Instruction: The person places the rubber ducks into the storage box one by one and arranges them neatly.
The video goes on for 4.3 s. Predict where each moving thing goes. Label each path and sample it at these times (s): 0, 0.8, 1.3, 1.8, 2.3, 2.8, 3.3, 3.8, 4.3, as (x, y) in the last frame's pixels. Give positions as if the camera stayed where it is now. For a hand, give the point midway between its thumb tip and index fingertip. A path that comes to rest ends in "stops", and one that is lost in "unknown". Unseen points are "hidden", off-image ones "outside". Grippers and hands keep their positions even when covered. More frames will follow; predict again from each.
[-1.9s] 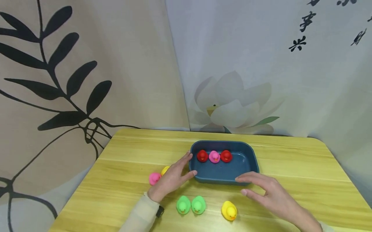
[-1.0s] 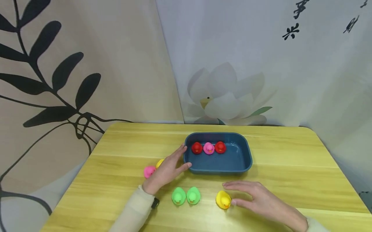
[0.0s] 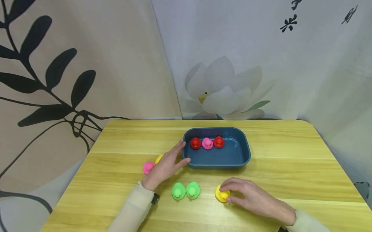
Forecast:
yellow rubber duck: (223, 193) (222, 193) (222, 187) (223, 180) (229, 169) (232, 158) (231, 148) (229, 141) (229, 139)
right hand: (219, 196) (218, 195) (218, 189) (221, 182) (228, 172) (231, 159) (230, 148) (227, 140) (226, 138)

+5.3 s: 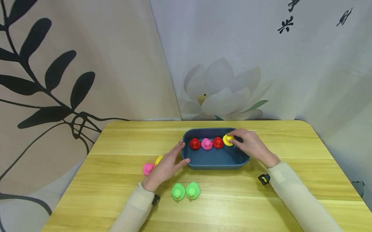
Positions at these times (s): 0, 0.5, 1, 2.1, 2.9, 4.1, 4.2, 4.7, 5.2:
right hand: (225, 139) (226, 140) (225, 140) (226, 141) (225, 142) (235, 144) (237, 145) (239, 150) (239, 150)

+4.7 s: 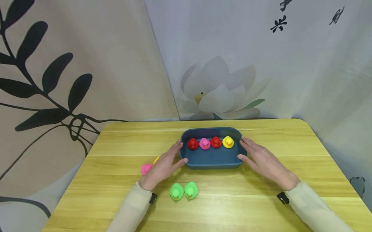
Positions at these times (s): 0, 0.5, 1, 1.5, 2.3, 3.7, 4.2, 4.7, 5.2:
pink rubber duck: (146, 169) (146, 169) (146, 169) (146, 169) (147, 170) (166, 155) (176, 152) (183, 152) (188, 152)
left hand: (181, 151) (171, 147) (155, 155) (148, 163) (147, 169) (162, 155) (172, 152) (180, 151) (185, 151)

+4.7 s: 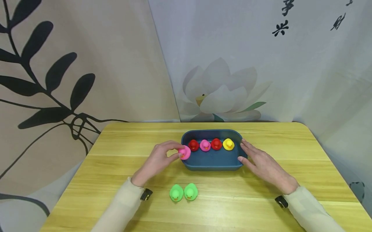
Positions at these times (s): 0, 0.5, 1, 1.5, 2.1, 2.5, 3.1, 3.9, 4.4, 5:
pink rubber duck: (184, 153) (189, 153) (191, 156) (192, 158) stops
left hand: (181, 152) (185, 152) (189, 155) (191, 157) (193, 158) (193, 157) (184, 150) (163, 151) (158, 156) (156, 162)

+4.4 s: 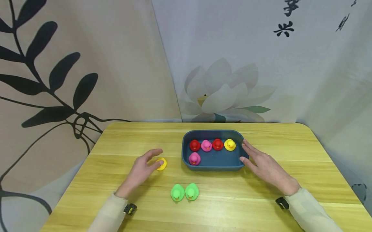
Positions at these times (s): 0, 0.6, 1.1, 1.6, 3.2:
yellow rubber duck: (161, 164) (161, 164) (161, 165) (163, 161) (194, 153)
left hand: (159, 156) (157, 162) (157, 164) (159, 160) (189, 152)

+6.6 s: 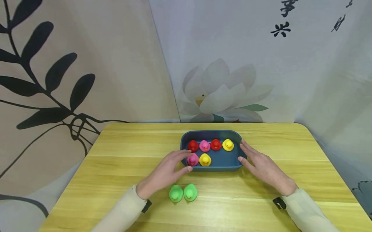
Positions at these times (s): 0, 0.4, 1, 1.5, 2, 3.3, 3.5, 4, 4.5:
green rubber duck: (176, 193) (176, 193) (176, 193) (176, 193) (177, 194) (190, 181) (193, 179) (203, 171) (214, 162)
left hand: (189, 161) (185, 169) (180, 183) (176, 191) (174, 196) (185, 183) (188, 180) (198, 172) (210, 161)

